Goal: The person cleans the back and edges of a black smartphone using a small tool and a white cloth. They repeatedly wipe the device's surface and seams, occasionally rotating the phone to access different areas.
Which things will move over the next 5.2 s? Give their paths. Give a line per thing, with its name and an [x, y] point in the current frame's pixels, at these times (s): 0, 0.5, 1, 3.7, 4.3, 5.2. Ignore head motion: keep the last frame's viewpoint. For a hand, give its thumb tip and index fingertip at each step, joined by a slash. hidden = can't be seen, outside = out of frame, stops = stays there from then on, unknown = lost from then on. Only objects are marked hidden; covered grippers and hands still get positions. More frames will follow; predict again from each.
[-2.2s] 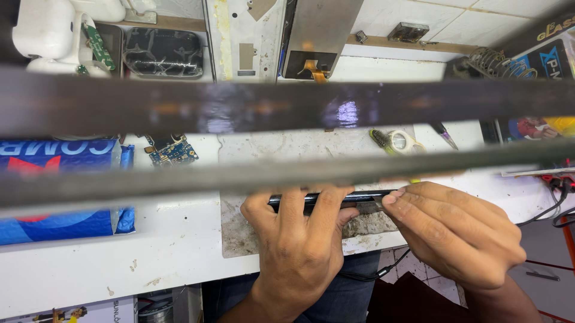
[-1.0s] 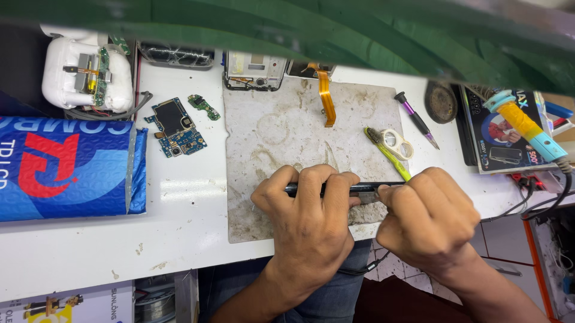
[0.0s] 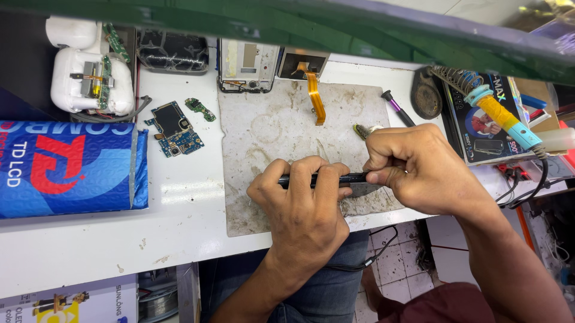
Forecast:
small metal blade tool: hidden hidden hidden hidden outside [373, 167]
left hand: [347, 177]/[344, 173] [349, 181]/[341, 177] [345, 180]/[340, 179] [326, 196]/[319, 176] [348, 196]/[337, 172] [350, 173]/[341, 157]
right hand: [368, 176]/[391, 169] [383, 184]/[381, 188] [370, 179]/[393, 175] outside outside [380, 168]/[382, 159]

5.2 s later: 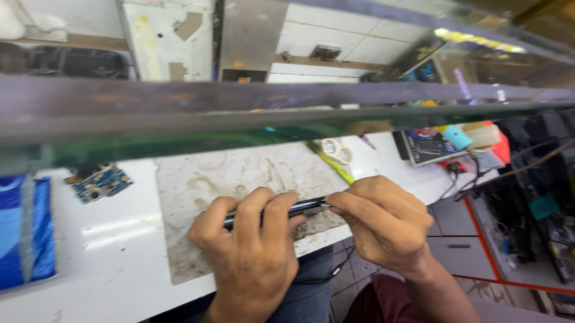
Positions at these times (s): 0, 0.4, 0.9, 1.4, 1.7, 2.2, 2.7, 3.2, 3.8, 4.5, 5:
black POCO smartphone: [280, 213] [278, 209] [277, 208] [277, 208] [278, 209] [293, 214] [305, 222] [304, 265] [186, 237] [198, 218] [214, 212]
small metal blade tool: [327, 203] hidden hidden hidden [314, 191] [389, 206] [401, 227] hidden hidden [287, 279] [304, 276]
left hand: [304, 213]/[290, 197] [299, 208]/[284, 196] [292, 204]/[280, 201] [296, 205]/[279, 203] [296, 207]/[280, 203] [302, 213]/[290, 201] [316, 228]/[304, 212] [344, 295]/[304, 248] [137, 239]/[208, 185] [143, 236]/[219, 169] [150, 215]/[238, 167]
right hand: [335, 202]/[334, 194] [338, 203]/[325, 192] [334, 205]/[328, 203] [327, 196]/[333, 193] [323, 194]/[335, 186] [389, 206]/[408, 179] [385, 233]/[402, 217] [368, 236]/[345, 231] [337, 232]/[335, 223] [276, 280]/[284, 272] [293, 271]/[301, 260]

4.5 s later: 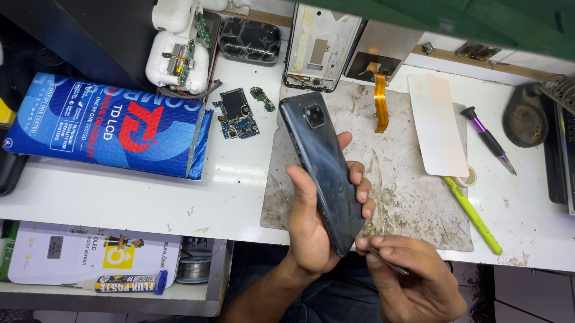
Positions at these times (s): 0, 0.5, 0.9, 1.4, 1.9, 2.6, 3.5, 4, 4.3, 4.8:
black POCO smartphone: [322, 173] [337, 173] [339, 178] [349, 181] [348, 188] [355, 208] [359, 210] [365, 212] [362, 207] [366, 205]
small metal blade tool: [382, 257] [398, 262] [379, 267] [421, 253] [424, 261] [430, 243] [443, 237] [446, 239] [439, 236] [422, 221]
left hand: [284, 172]/[347, 139] [288, 158]/[369, 141] [290, 157]/[367, 144] [290, 167]/[386, 150] [373, 217]/[376, 184] [390, 241]/[389, 213] [398, 247]/[389, 219] [400, 233]/[387, 209] [403, 235]/[391, 213] [402, 236]/[395, 205]
right hand: [369, 254]/[383, 249] [386, 253]/[401, 246] [381, 259]/[383, 255] [409, 250]/[417, 240] [420, 259]/[440, 245] [427, 250]/[443, 237] [441, 240]/[464, 229] [433, 252]/[470, 242] [433, 235]/[458, 241] [425, 229]/[436, 240]

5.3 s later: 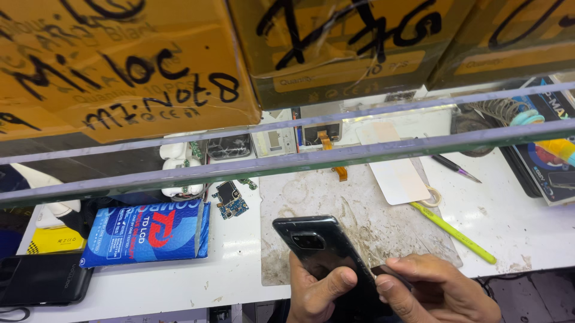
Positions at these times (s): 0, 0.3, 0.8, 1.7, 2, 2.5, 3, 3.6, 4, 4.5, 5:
black POCO smartphone: [328, 260] [344, 262] [341, 280] [321, 255] [322, 254] [319, 261] [325, 254] [314, 233] [313, 234] [310, 239] [321, 278]
small metal blade tool: [388, 274] [409, 246] [423, 265] [396, 282] [396, 279] [392, 271] [390, 266] [390, 279] [381, 284] [382, 281] [393, 285]
left hand: [351, 271]/[352, 239] [364, 267]/[365, 239] [283, 262]/[366, 224] [280, 270]/[327, 215] [280, 273]/[327, 220] [280, 283]/[327, 229] [287, 263]/[333, 221] [267, 223]/[310, 191] [290, 239]/[303, 192] [298, 259]/[288, 200] [356, 318]/[279, 250]
right hand: [385, 275]/[392, 258] [407, 248]/[419, 232] [432, 268]/[434, 268] [392, 285]/[401, 269] [393, 283]/[405, 272] [386, 271]/[405, 268] [384, 273]/[394, 265] [381, 273]/[386, 263] [374, 286]/[370, 277] [375, 284]/[367, 268] [373, 273]/[373, 274]

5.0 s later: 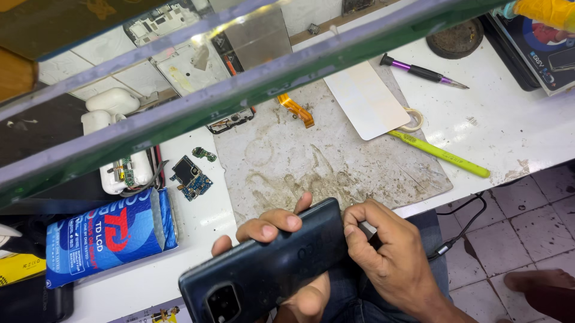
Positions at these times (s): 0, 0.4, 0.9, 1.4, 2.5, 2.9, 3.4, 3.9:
black POCO smartphone: [268, 267] [250, 239] [236, 212] [259, 194] [245, 188] [249, 191] stops
small metal blade tool: [372, 239] [378, 231] [348, 229] [349, 197] [336, 199] [344, 205] [332, 206] [351, 217]
left hand: [311, 313]/[216, 240] [243, 272]/[209, 201] [245, 251]/[213, 172] [298, 215]/[246, 165] [273, 212]/[256, 163] [268, 212]/[249, 163] stops
right hand: [348, 229]/[349, 229] [392, 220]/[390, 241] [326, 236]/[330, 226] [351, 215]/[344, 205] [324, 220]/[334, 211] [338, 221]/[335, 206] [325, 226]/[327, 214] [329, 228]/[334, 216]

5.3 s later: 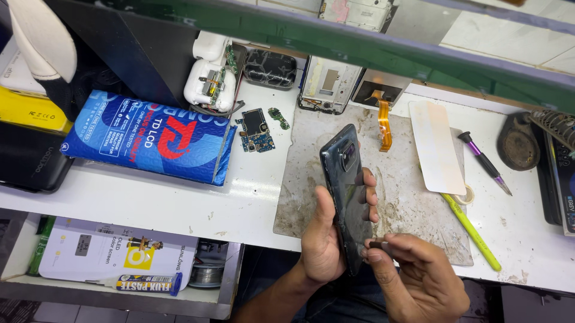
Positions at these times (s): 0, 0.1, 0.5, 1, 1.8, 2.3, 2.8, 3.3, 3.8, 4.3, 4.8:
black POCO smartphone: [347, 199] [349, 200] [360, 199] [356, 197] [361, 197] [342, 196] [338, 196] [331, 188] [327, 189] [331, 198] [330, 198]
small metal blade tool: [377, 245] [375, 249] [379, 235] [372, 217] [374, 221] [381, 220] [361, 243] [358, 232] [349, 199] [358, 239] [365, 251]
left hand: [312, 190]/[369, 180] [317, 191]/[371, 178] [356, 201]/[346, 145] [347, 201]/[343, 148] [353, 201]/[345, 151] [310, 190]/[349, 150] [305, 186]/[349, 153] [300, 186]/[345, 153] [298, 185]/[346, 152] [301, 183]/[338, 148] [300, 184]/[339, 151]
right hand: [379, 252]/[393, 236] [374, 255]/[387, 240] [387, 226]/[395, 220] [377, 221]/[384, 216] [379, 219]/[386, 214] [354, 255]/[378, 230] [335, 240]/[364, 263] [332, 228]/[367, 261] [327, 217]/[359, 241] [331, 237]/[362, 263] [334, 248]/[368, 272]

